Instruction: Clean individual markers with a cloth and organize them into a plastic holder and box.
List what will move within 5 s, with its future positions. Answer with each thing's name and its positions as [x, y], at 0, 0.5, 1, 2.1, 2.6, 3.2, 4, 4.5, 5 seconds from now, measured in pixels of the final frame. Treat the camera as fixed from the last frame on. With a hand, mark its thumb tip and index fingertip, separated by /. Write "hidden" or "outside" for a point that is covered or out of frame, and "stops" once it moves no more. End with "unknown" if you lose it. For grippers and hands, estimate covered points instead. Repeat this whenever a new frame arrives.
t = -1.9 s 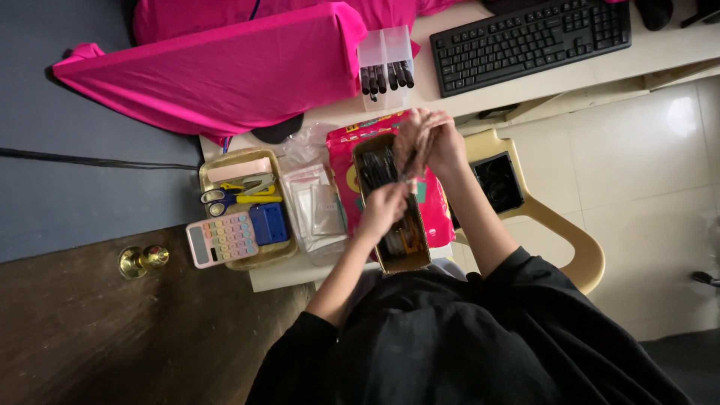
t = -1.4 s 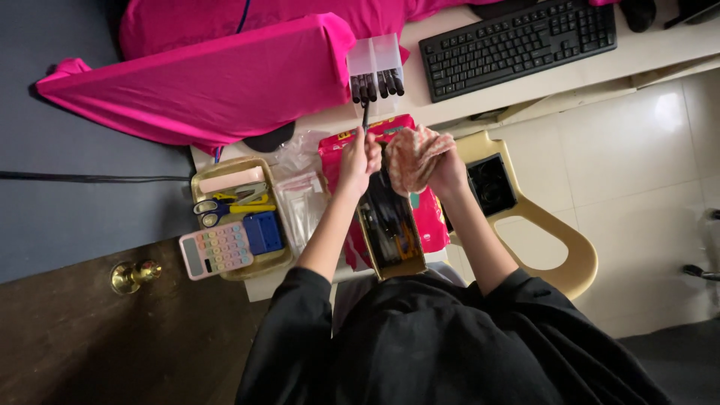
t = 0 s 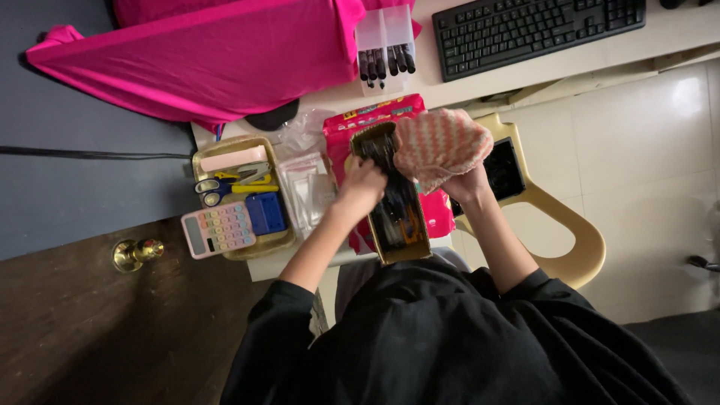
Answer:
pink and white striped cloth: [440, 146] [439, 153] [396, 155] [422, 146] [426, 154] [433, 154] [431, 146] [440, 143] [436, 154]
black marker pen: hidden [381, 182] [393, 177] [416, 172] [360, 107] [368, 88] hidden hidden hidden
left hand: [374, 188]/[375, 187] [375, 187]/[374, 179] [402, 176]/[391, 173] [404, 194]/[403, 198] [358, 133]/[359, 144] [366, 94]/[372, 105] [379, 186]/[383, 187] [389, 203]/[389, 205] [382, 143]/[375, 124]
right hand: [470, 135]/[442, 127] [465, 152]/[442, 140] [406, 165]/[406, 173] [445, 112]/[430, 120] [460, 125]/[441, 133] [467, 126]/[446, 128] [466, 143]/[437, 125] [473, 141]/[448, 124] [455, 142]/[423, 131]

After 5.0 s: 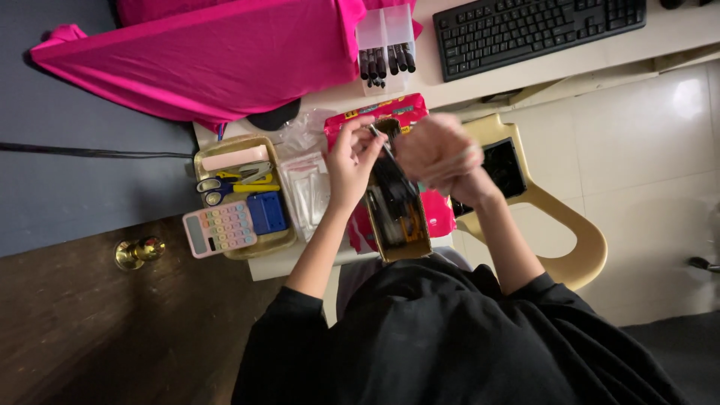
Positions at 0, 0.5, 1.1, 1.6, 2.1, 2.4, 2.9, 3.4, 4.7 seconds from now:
pink and white striped cloth: [436, 152] [405, 188] [427, 138] [441, 130] [438, 145] [438, 146] [437, 145] [433, 150] [404, 151]
black marker pen: [382, 142] [387, 145] [388, 139] [389, 134] [375, 101] hidden hidden hidden hidden
left hand: [383, 141]/[376, 122] [388, 135]/[380, 122] [429, 188]/[409, 178] [379, 166]/[381, 184] [371, 106]/[383, 123] [384, 107]/[397, 118] [372, 195]/[374, 198] [375, 196]/[374, 194] [407, 185]/[405, 189]
right hand: [456, 139]/[423, 129] [398, 183]/[391, 178] [441, 100]/[428, 119] [470, 106]/[468, 114] [466, 123]/[463, 131] [468, 125]/[462, 131] [459, 127]/[441, 123] [455, 132]/[433, 129] [420, 136]/[412, 134]

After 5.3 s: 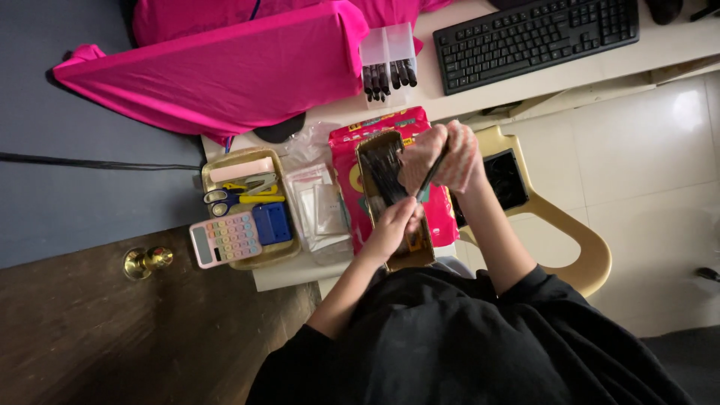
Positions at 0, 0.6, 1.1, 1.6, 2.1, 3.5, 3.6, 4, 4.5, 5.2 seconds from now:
pink and white striped cloth: [436, 158] [440, 153] [445, 152] [440, 155] [449, 152] [445, 154] [440, 157] [440, 151] [438, 150] [453, 154]
black marker pen: [432, 172] [375, 113] hidden hidden hidden hidden hidden hidden hidden hidden
black marker pen: hidden hidden hidden hidden hidden hidden hidden hidden [413, 185] [375, 119]
left hand: [408, 197]/[410, 216] [370, 126]/[379, 137] [384, 116]/[402, 130] [387, 202]/[391, 204] [408, 199]/[409, 191] [431, 198]/[411, 186] [431, 206]/[416, 199] [423, 212]/[402, 193] [407, 193]/[402, 188] [366, 135]/[367, 139]
right hand: [455, 124]/[448, 130] [466, 134]/[453, 130] [475, 131]/[454, 127] [476, 133]/[451, 134] [491, 130]/[463, 124] [464, 111]/[450, 130] [463, 117]/[449, 127] [461, 120]/[444, 123] [463, 122]/[451, 120] [487, 128]/[470, 129]

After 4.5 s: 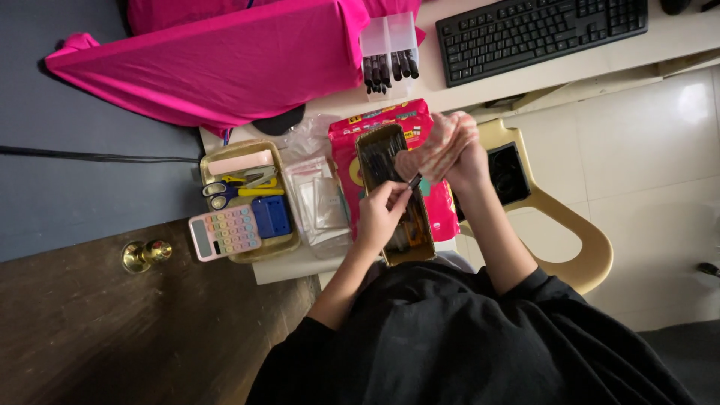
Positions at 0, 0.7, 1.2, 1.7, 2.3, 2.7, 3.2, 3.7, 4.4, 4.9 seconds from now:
pink and white striped cloth: [439, 147] [454, 151] [461, 150] [457, 156] [459, 147] [463, 150] [458, 155] [462, 157] [415, 192] [423, 154]
black marker pen: [413, 182] [375, 114] [385, 89] hidden hidden hidden hidden hidden hidden hidden
black marker pen: hidden hidden hidden hidden hidden hidden hidden hidden [394, 153] [414, 164]
left hand: [407, 191]/[402, 185] [366, 131]/[367, 135] [388, 100]/[383, 88] [394, 85]/[376, 98] [386, 90]/[379, 92] [386, 121]/[382, 119] [393, 210]/[395, 210] [412, 202]/[416, 194] [393, 148]/[384, 129] [427, 173]/[411, 144]
right hand: [465, 119]/[452, 116] [489, 125]/[472, 126] [490, 128]/[475, 122] [483, 131]/[469, 126] [490, 135]/[458, 124] [487, 135]/[455, 124] [486, 141]/[455, 133] [491, 141]/[461, 133] [403, 204]/[399, 195] [425, 144]/[415, 138]

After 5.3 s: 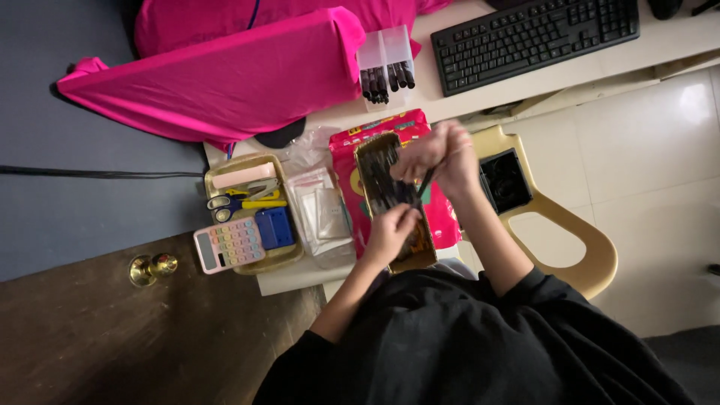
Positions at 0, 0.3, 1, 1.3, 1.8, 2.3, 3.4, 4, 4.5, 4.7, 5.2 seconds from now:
pink and white striped cloth: [432, 152] [470, 143] [458, 164] [446, 167] [440, 172] [449, 173] [444, 175] [444, 175] [441, 176] [446, 175] [405, 179]
black marker pen: [425, 183] [382, 142] hidden hidden hidden hidden hidden hidden hidden hidden hidden
black marker pen: hidden hidden hidden hidden hidden hidden hidden hidden hidden [371, 191] [417, 152]
left hand: [414, 212]/[414, 214] [375, 171]/[385, 181] [387, 120]/[394, 117] [393, 173]/[394, 173] [385, 211]/[387, 211] [400, 200]/[405, 197] [381, 191]/[380, 190] [389, 222]/[398, 205] [390, 214]/[394, 210] [373, 194]/[369, 189] [400, 192]/[398, 194]
right hand: [451, 125]/[437, 140] [500, 125]/[481, 127] [486, 143]/[454, 139] [474, 142]/[438, 138] [463, 149]/[430, 146] [475, 150]/[440, 145] [465, 153]/[442, 148] [463, 152]/[433, 148] [462, 151]/[433, 147] [465, 150]/[434, 153] [405, 183]/[394, 183]

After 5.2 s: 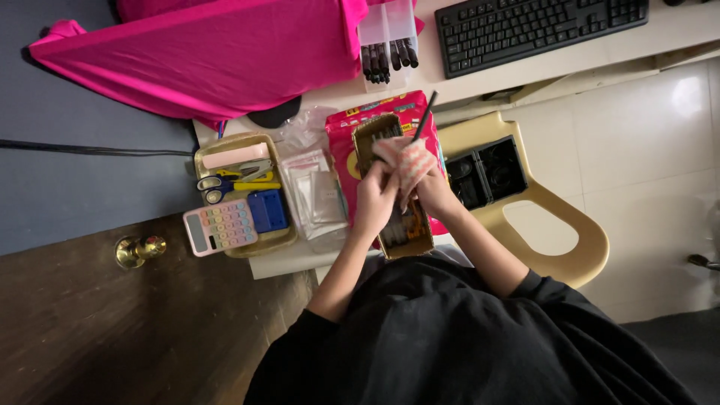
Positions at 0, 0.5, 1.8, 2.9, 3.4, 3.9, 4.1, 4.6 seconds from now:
pink and white striped cloth: [406, 161] [418, 149] [449, 150] [407, 97] [401, 94] [406, 97] [412, 102] [418, 123]
black marker pen: [420, 133] [419, 156] [380, 88] hidden hidden hidden hidden hidden
left hand: [401, 174]/[398, 176] [417, 191]/[420, 194] [376, 100]/[389, 109] [387, 77]/[363, 66] [381, 78]/[375, 74] [378, 78]/[365, 78] [380, 77]/[367, 82] [383, 79]/[373, 83]
right hand: [405, 165]/[395, 165] [421, 131]/[399, 140] [460, 121]/[444, 124] [403, 89]/[397, 82] [398, 87]/[392, 90] [404, 89]/[400, 87] [407, 92]/[400, 84] [421, 118]/[414, 116]

